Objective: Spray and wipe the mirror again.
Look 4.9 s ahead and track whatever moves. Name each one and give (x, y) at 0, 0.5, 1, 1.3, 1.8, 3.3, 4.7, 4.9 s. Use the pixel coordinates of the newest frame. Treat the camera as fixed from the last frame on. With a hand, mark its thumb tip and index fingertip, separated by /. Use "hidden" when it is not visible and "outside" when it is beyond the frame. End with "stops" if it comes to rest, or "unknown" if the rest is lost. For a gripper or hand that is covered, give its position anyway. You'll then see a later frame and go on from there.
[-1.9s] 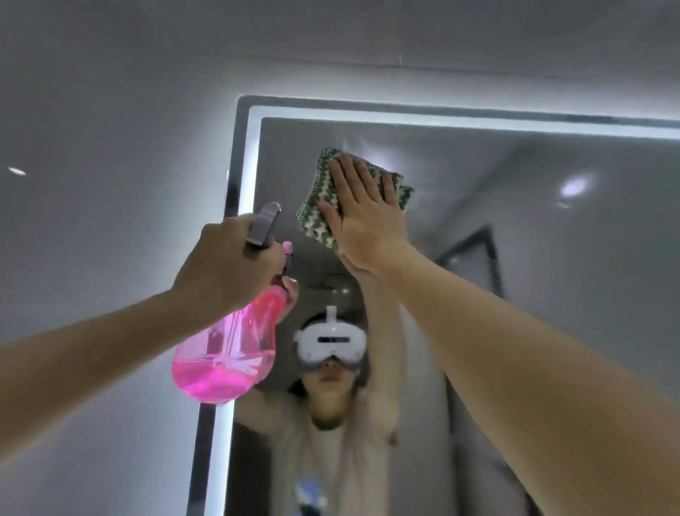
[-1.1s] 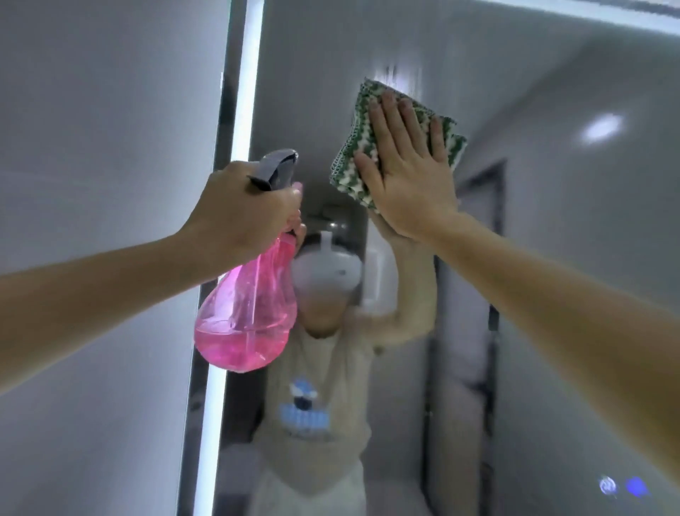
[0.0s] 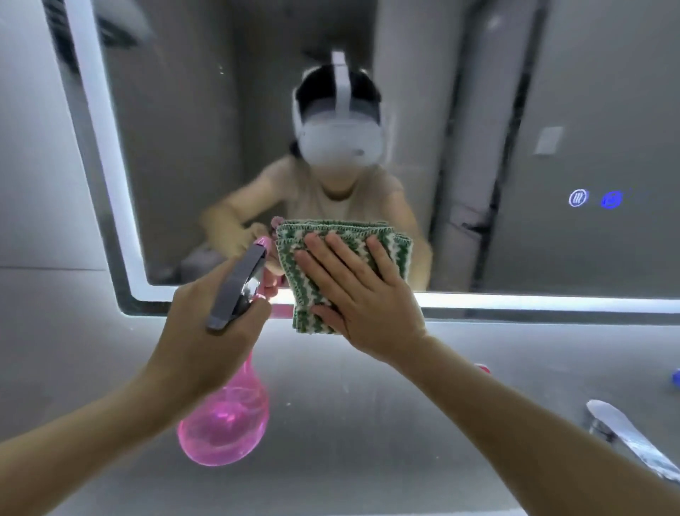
pink spray bottle: (229, 388) (512, 380) (508, 398) (554, 422) outside outside outside outside
green and white knitted rag: (342, 275) (508, 276) (500, 274) (567, 267) outside outside outside outside
left hand: (265, 301)/(252, 313) (507, 300)/(521, 313) (505, 314)/(513, 328) (552, 335)/(552, 328) outside outside outside outside
right hand: (314, 294)/(306, 245) (476, 289)/(471, 244) (477, 289)/(469, 243) (541, 281)/(537, 236) outside outside outside outside

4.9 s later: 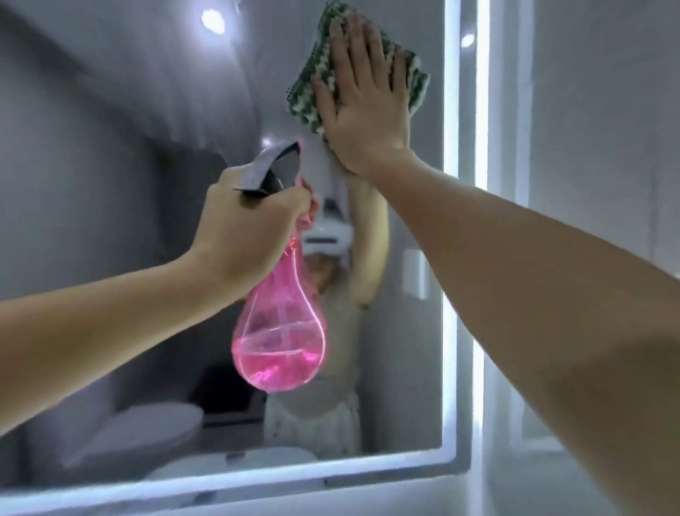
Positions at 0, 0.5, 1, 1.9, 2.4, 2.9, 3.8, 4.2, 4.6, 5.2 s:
pink spray bottle: (279, 298) (294, 503) outside (150, 160) (113, 76) (66, 63) (25, 277) outside outside outside
green and white knitted rag: (356, 77) (373, 294) (360, 383) (273, 0) outside outside (172, 57) (168, 212) (190, 355) (194, 384)
left hand: (302, 205)/(318, 167) (319, 397)/(326, 370) (263, 465)/(261, 495) (162, 41)/(171, 49) outside outside (30, 148)/(45, 163) (82, 383)/(69, 404) outside outside
right hand: (324, 78)/(341, 27) (336, 310)/(355, 265) (324, 390)/(344, 346) (233, 1)/outside outside outside (127, 68)/(126, 9) (124, 234)/(136, 180) (151, 380)/(155, 329) (155, 398)/(161, 349)

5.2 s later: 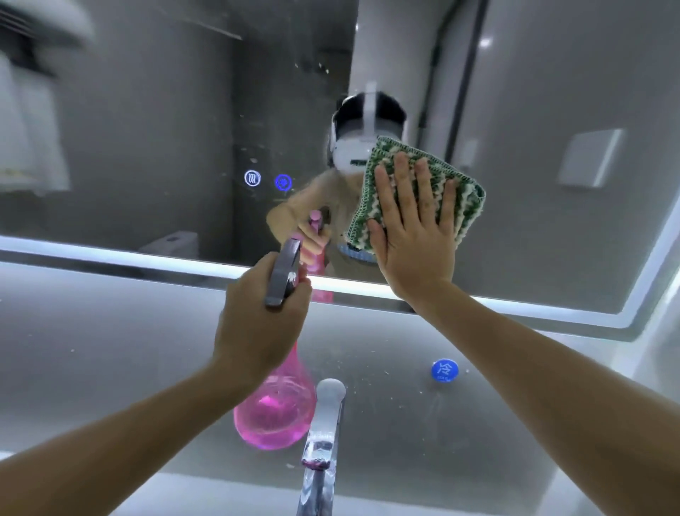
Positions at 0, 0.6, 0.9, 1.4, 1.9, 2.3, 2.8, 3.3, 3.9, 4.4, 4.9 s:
pink spray bottle: (278, 372) (185, 327) (176, 239) outside outside outside outside (76, 5) (131, 286) (89, 278) (49, 233)
green and white knitted rag: (414, 202) (349, 200) (344, 77) outside outside outside outside outside (239, 75) (238, 73) (185, 74)
left hand: (304, 270)/(303, 274) (223, 242)/(190, 258) (212, 151)/(200, 159) outside outside outside outside outside (169, 204)/(166, 204) (127, 185)/(132, 195) (65, 137)/(76, 140)
right hand: (376, 209)/(385, 165) (310, 208)/(323, 163) (305, 79)/(329, 35) outside outside outside outside outside (197, 96)/(198, 38) (194, 92)/(195, 33) (139, 84)/(133, 27)

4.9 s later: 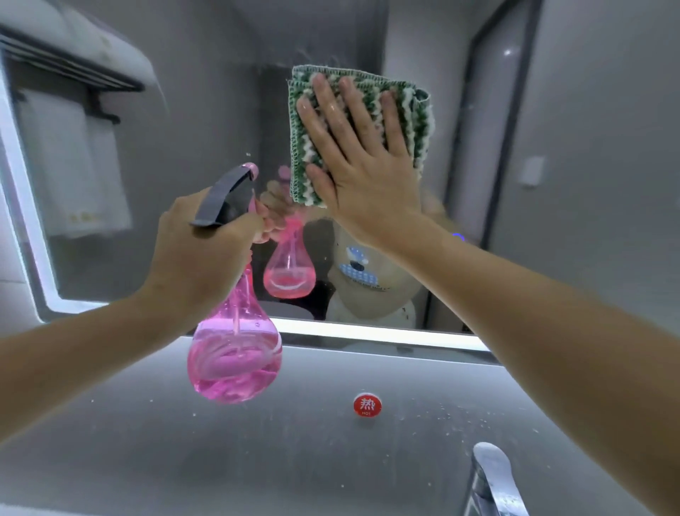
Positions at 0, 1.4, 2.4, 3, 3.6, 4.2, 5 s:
pink spray bottle: (235, 317) (313, 386) (197, 350) (67, 260) outside outside outside
green and white knitted rag: (358, 138) (404, 287) (324, 265) (269, 136) outside outside outside
left hand: (252, 216)/(252, 215) (344, 291)/(338, 308) (214, 252)/(210, 253) (103, 146)/(97, 167) outside outside unknown
right hand: (312, 152)/(311, 96) (378, 300)/(369, 258) (290, 274)/(286, 230) (229, 143)/(230, 92) outside outside outside

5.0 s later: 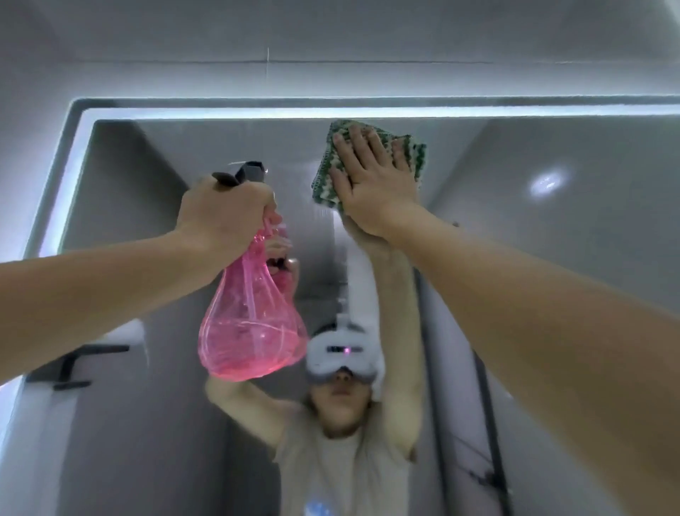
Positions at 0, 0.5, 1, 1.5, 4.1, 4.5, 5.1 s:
pink spray bottle: (203, 452) outside outside outside hidden hidden outside
green and white knitted rag: (368, 166) (379, 399) outside outside (542, 284) (553, 418) outside
right hand: (336, 165)/(339, 129) (336, 424)/(331, 367) outside outside (513, 291)/(518, 244) (522, 435)/(521, 377) outside/(280, 496)

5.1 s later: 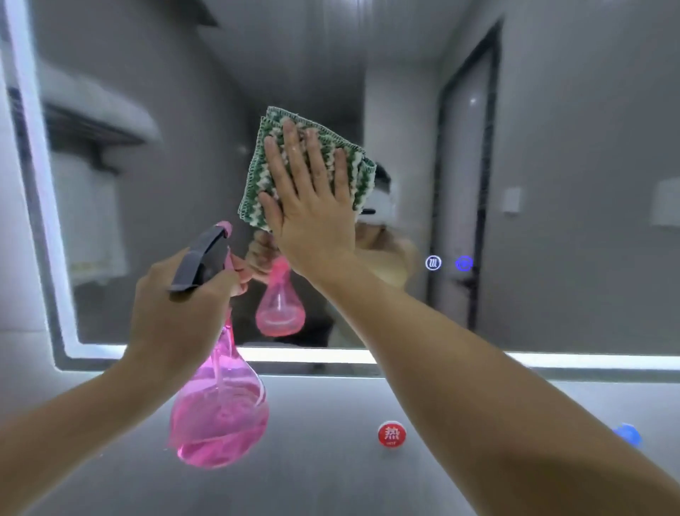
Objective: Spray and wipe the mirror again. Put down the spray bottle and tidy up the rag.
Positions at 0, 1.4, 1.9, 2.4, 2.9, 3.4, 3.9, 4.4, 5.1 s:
pink spray bottle: (219, 375) outside outside outside hidden hidden hidden hidden hidden
green and white knitted rag: (305, 173) (119, 318) (146, 456) outside outside hidden outside hidden hidden
left hand: (241, 274)/(241, 271) outside outside outside outside unknown
right hand: (266, 189)/(274, 137) (67, 369)/(64, 301) (137, 484)/(112, 448) outside unknown

